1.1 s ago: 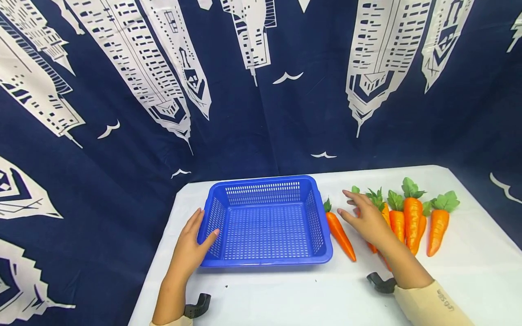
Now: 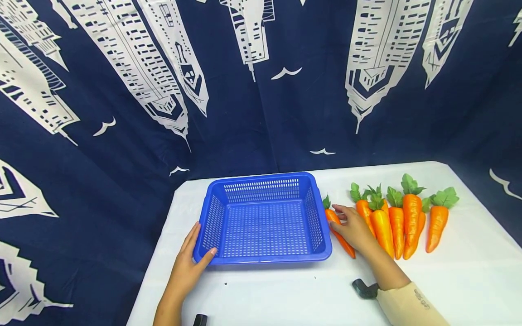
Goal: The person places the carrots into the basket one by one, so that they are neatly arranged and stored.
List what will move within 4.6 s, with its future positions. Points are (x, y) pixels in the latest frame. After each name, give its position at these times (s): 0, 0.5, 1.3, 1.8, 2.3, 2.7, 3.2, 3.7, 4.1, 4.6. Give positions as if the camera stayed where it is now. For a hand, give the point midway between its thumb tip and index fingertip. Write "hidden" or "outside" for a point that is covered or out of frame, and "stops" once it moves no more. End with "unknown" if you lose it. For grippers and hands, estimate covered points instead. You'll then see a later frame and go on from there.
blue plastic basket: (263, 220) (263, 220) (264, 220) (267, 221) (271, 220) (275, 220) (278, 222) (283, 222) stops
orange carrot with green leaves: (338, 232) (339, 230) (346, 210) (334, 198) (314, 192) (299, 190) (280, 195) (274, 211) (275, 222) (275, 231)
left hand: (213, 236) (215, 237) (217, 239) (219, 238) (224, 238) (228, 239) (232, 240) stops
right hand: (337, 214) (339, 212) (350, 188) (341, 175) (319, 171) (306, 171) (284, 179) (277, 197) (277, 208) (278, 218)

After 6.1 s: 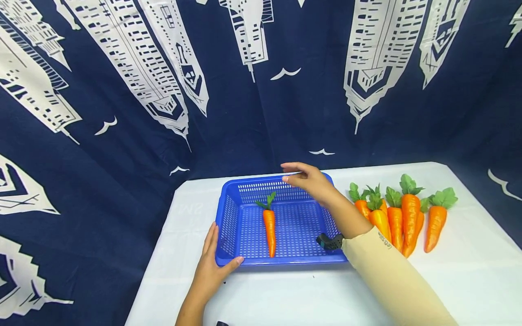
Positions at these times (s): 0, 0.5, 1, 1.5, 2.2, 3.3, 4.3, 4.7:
yellow-orange carrot with green leaves: (380, 226) (380, 226) (380, 226) (380, 226) (380, 226) (381, 237) (379, 227) (372, 218)
right hand: (288, 173) (317, 166) (351, 172) (374, 187) (385, 207) (386, 219) (386, 207) (383, 198)

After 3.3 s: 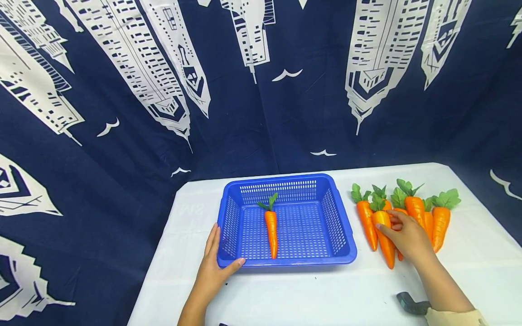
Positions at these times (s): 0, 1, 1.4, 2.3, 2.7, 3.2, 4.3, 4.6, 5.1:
yellow-orange carrot with green leaves: (385, 237) (385, 228) (380, 219) (362, 199) (350, 191) (327, 188) (289, 198) (287, 204) (286, 217)
right hand: (388, 220) (388, 208) (385, 199) (369, 176) (357, 168) (332, 164) (293, 182) (290, 189) (288, 203)

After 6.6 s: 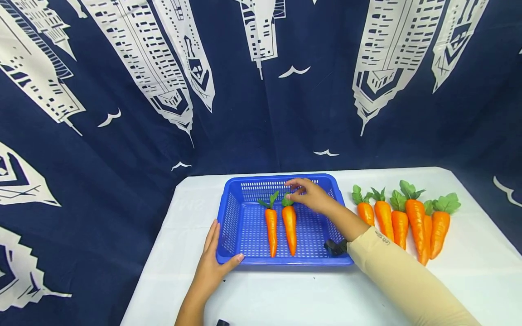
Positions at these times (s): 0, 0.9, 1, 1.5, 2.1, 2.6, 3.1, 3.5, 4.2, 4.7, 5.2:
orange carrot with green leaves: (367, 216) (367, 216) (367, 216) (367, 216) (367, 216) (367, 216) (372, 225) (371, 224) (368, 217) (371, 207) (367, 194)
right hand: (292, 191) (320, 163) (326, 161) (352, 163) (367, 181) (367, 194) (363, 199) (361, 205) (367, 202) (370, 191) (368, 175)

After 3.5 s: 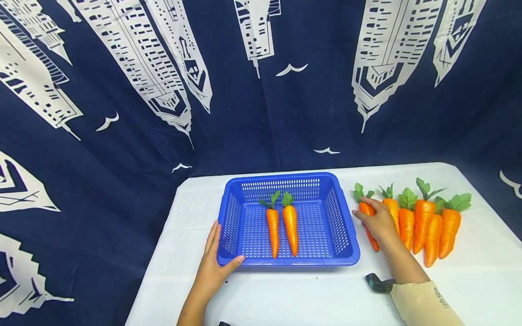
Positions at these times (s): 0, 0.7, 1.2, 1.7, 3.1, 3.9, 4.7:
orange carrot with green leaves: (369, 225) (367, 218) (370, 208) (367, 194) (315, 186) (305, 203) (302, 224)
right hand: (363, 203) (369, 200) (371, 189) (369, 173) (318, 167) (305, 188) (303, 210)

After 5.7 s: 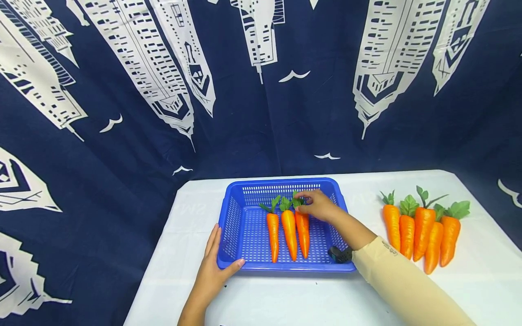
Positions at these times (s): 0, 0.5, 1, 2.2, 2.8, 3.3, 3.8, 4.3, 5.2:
orange carrot with green leaves: (392, 226) (392, 226) (392, 226) (392, 226) (397, 234) (387, 226) (375, 226) (373, 225) (371, 212)
right hand: (301, 203) (307, 186) (323, 174) (383, 181) (395, 199) (386, 206) (374, 215) (376, 216) (374, 200)

